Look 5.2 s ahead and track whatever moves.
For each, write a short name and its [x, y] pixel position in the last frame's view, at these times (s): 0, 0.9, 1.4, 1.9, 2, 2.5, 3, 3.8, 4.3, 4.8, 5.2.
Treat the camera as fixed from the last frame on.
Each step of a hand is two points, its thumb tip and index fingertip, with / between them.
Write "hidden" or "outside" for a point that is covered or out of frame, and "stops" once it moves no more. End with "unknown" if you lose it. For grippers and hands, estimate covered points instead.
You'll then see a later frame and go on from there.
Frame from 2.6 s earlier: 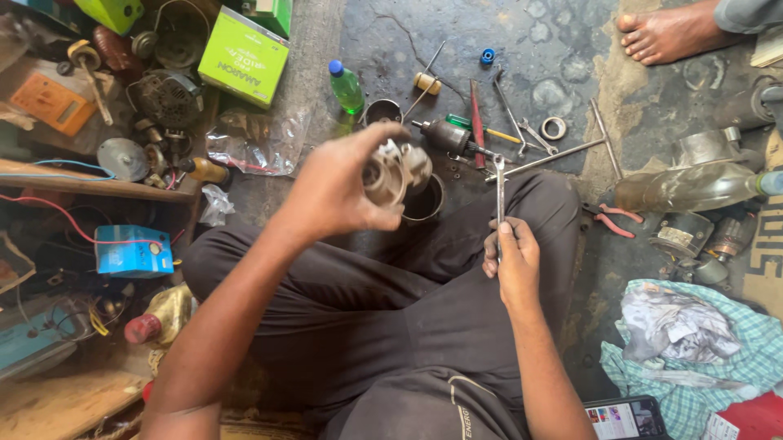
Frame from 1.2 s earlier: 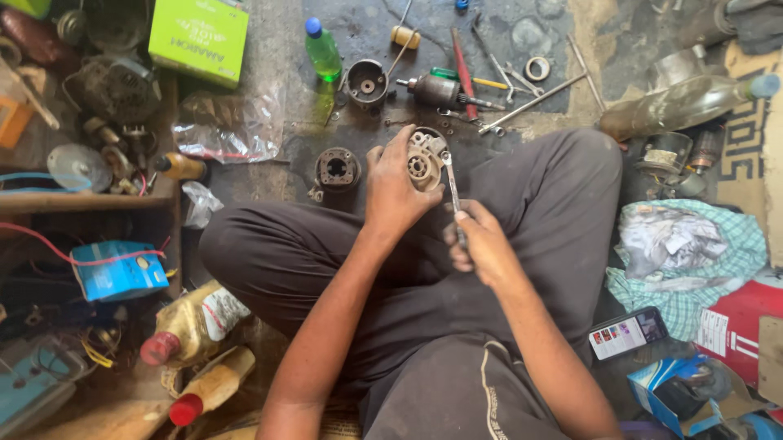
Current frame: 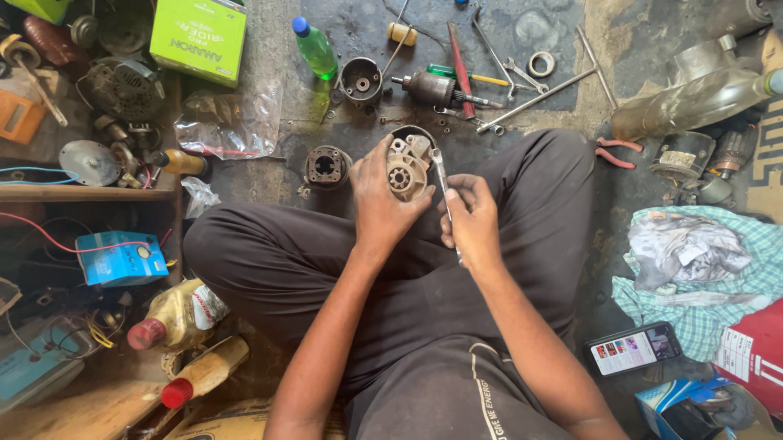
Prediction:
cast metal starter motor housing: [406, 169] [407, 165] [402, 173] [400, 173] [399, 173] [398, 188] stops
silver ring spanner: [447, 202] [442, 172] [436, 164] [435, 162] [435, 163] [444, 171] [442, 149] [442, 156] [450, 158] [455, 153] [468, 208]
left hand: [428, 192]/[387, 136] [433, 182]/[382, 140] [430, 188]/[386, 154] [428, 188]/[377, 149] [427, 190]/[377, 150] [412, 220]/[389, 152] [416, 211]/[390, 145] stops
right hand: [448, 191]/[450, 182] [442, 177]/[455, 182] [436, 172]/[454, 178] [436, 170]/[454, 174] [435, 169]/[453, 173] [446, 172]/[472, 166] [443, 135]/[458, 126] [443, 137]/[456, 129] [453, 140]/[465, 140] [454, 128]/[467, 126] [462, 188]/[454, 197]

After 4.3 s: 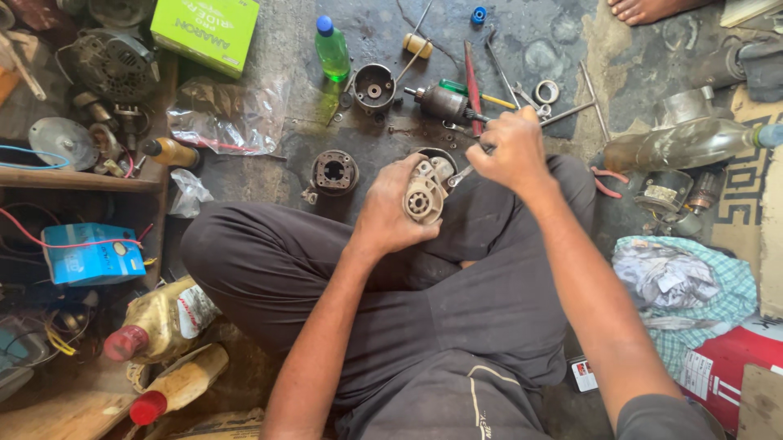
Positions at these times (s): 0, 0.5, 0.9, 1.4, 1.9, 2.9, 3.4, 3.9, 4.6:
cast metal starter motor housing: [423, 194] [425, 195] [424, 194] [425, 194] [428, 194] [426, 196] [430, 209] [455, 179] [467, 171]
silver ring spanner: [469, 169] [475, 165] [485, 219] [447, 236] [461, 237] [502, 167] [499, 153] hidden hidden
cylindrical starter solenoid: [440, 169] [446, 169] [442, 165] [441, 165] [443, 166] [446, 168] [447, 147] [439, 127] [437, 143]
left hand: [435, 222]/[419, 154] [436, 222]/[423, 155] [437, 219]/[418, 152] [439, 221]/[418, 153] [438, 222]/[419, 153] [443, 220]/[421, 155] [458, 224]/[409, 173] [410, 189]/[389, 154] [472, 166]/[428, 94]
right hand: [474, 151]/[485, 152] [476, 139]/[490, 139] [481, 200]/[470, 208] [454, 209]/[446, 213] [462, 209]/[461, 207] [505, 170]/[506, 165] [502, 136]/[493, 131] [450, 176]/[450, 119] [442, 175]/[464, 136]

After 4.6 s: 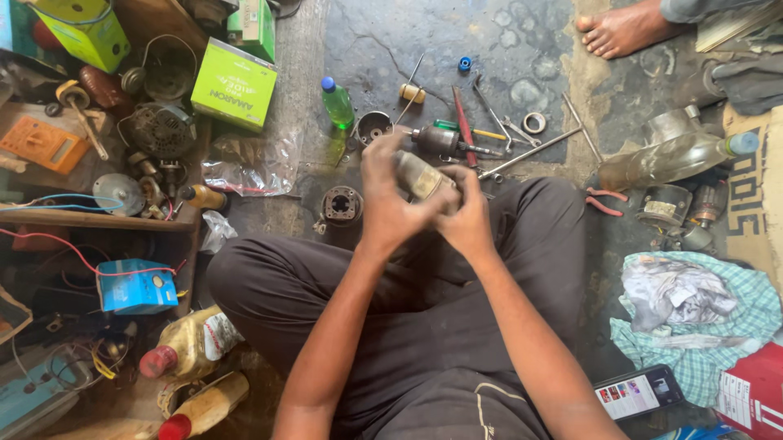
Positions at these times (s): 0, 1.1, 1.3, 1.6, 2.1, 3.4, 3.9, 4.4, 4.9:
cast metal starter motor housing: [447, 199] [450, 209] [449, 210] [448, 209] [444, 203] [441, 207] [450, 210] [439, 208] [435, 212]
cylindrical starter solenoid: [418, 176] [428, 184] [426, 185] [425, 184] [424, 181] [416, 182] [428, 186] [415, 187] [412, 191]
left hand: [447, 193]/[401, 135] [456, 206]/[409, 150] [457, 204]/[407, 150] [456, 203]/[406, 149] [452, 204]/[405, 148] [451, 200]/[399, 152] [457, 208]/[409, 151] [448, 210]/[402, 153] [446, 213]/[400, 156]
right hand: [429, 206]/[445, 170] [465, 182]/[464, 178] [481, 174]/[469, 180] [481, 175]/[469, 179] [462, 178]/[455, 190] [573, 254]/[598, 246] [604, 367]/[659, 419] [601, 381]/outside [603, 379]/[650, 426]

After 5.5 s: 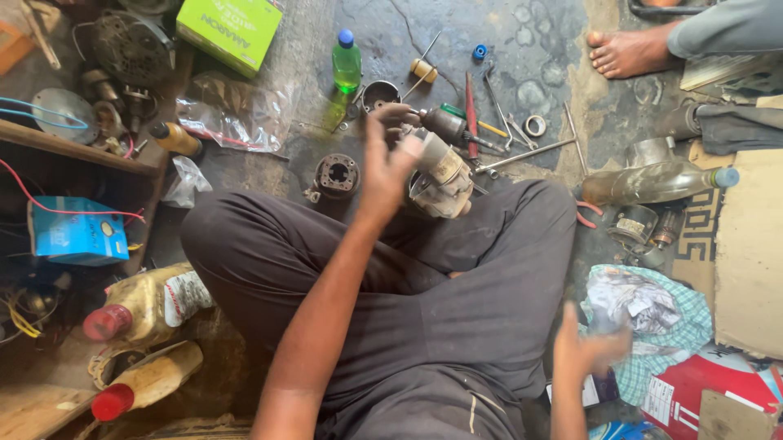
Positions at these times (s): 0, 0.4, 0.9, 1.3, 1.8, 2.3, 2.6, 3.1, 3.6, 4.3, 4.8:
cast metal starter motor housing: [443, 192] [426, 193] [445, 164] [440, 181] [445, 180] [444, 184] [443, 183] [442, 183] [446, 185] [452, 179] [459, 176]
cylindrical starter solenoid: [432, 154] [414, 141] [517, 146] [500, 177] [569, 147] [489, 124] stops
left hand: [417, 143]/[404, 107] [350, 115]/[364, 94] [457, 205]/[431, 129] [445, 212]/[433, 144] [437, 210]/[430, 143] [441, 211]/[432, 146] [440, 210]/[430, 146] [437, 211]/[429, 147] [441, 214]/[435, 147] [453, 191]/[441, 156] [448, 193]/[438, 179]
right hand: [568, 302]/[630, 321] [402, 167]/[419, 115] [504, 169]/[508, 125] [488, 192]/[498, 156] [556, 159]/[563, 129] [480, 140]/[495, 109] [513, 189]/[510, 154] [493, 178]/[502, 161] [495, 134]/[508, 125] [464, 179]/[491, 177] [469, 179]/[490, 176]

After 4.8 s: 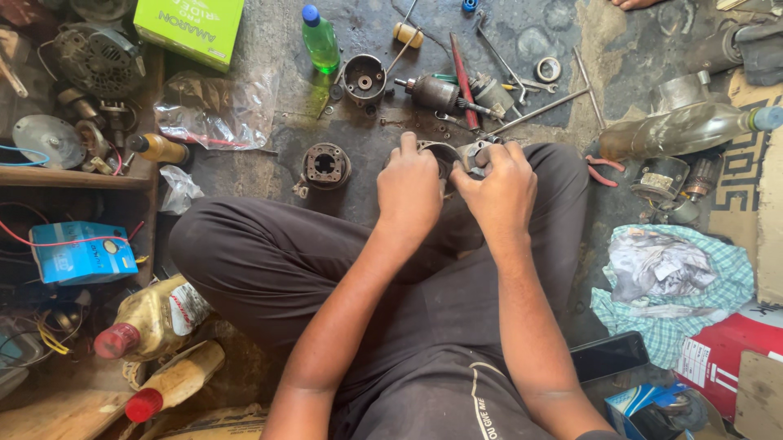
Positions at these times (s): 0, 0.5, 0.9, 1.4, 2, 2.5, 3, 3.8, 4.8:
cast metal starter motor housing: [447, 161] [449, 161] [446, 161] [447, 161] [447, 160] [444, 151] [410, 145] [462, 157] [472, 191]
left hand: [436, 180]/[425, 166] [445, 185]/[426, 162] [442, 185]/[423, 162] [444, 181]/[422, 159] [452, 185]/[424, 162] [454, 178]/[425, 121] [378, 132]/[409, 121] [471, 180]/[434, 136] [459, 192]/[451, 172]
right hand: [457, 165]/[480, 160] [458, 162]/[481, 158] [458, 163]/[486, 159] [461, 165]/[484, 161] [462, 162]/[485, 158] [505, 147]/[502, 126] [507, 152]/[507, 130] [534, 131]/[493, 114] [499, 169]/[483, 148]

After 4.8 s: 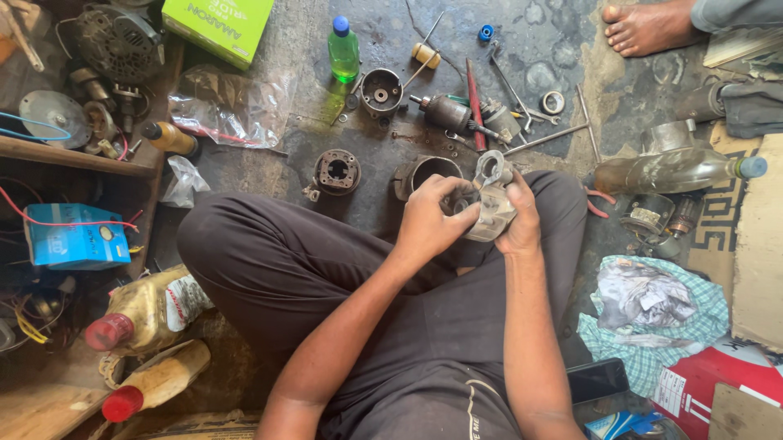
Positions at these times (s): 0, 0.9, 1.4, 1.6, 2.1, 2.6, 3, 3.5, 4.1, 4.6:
cast metal starter motor housing: [488, 205] [496, 204] [491, 208] [484, 210] [491, 207] [490, 205] [488, 215] [479, 225] [475, 223] [483, 231]
left hand: [478, 205]/[471, 185] [474, 227]/[481, 192] [471, 233]/[471, 197] [473, 211]/[467, 175] [470, 227]/[464, 201] [473, 219]/[466, 190] [474, 206]/[482, 178] [465, 225]/[470, 183] [462, 212]/[467, 184] [464, 222]/[471, 193]
right hand: [515, 187]/[499, 166] [517, 192]/[507, 171] [511, 190]/[496, 168] [503, 194]/[488, 172] [510, 187]/[493, 168] [511, 188]/[494, 170] [504, 192]/[484, 177] [492, 199]/[471, 186] [488, 199]/[474, 191] [489, 204]/[472, 195]

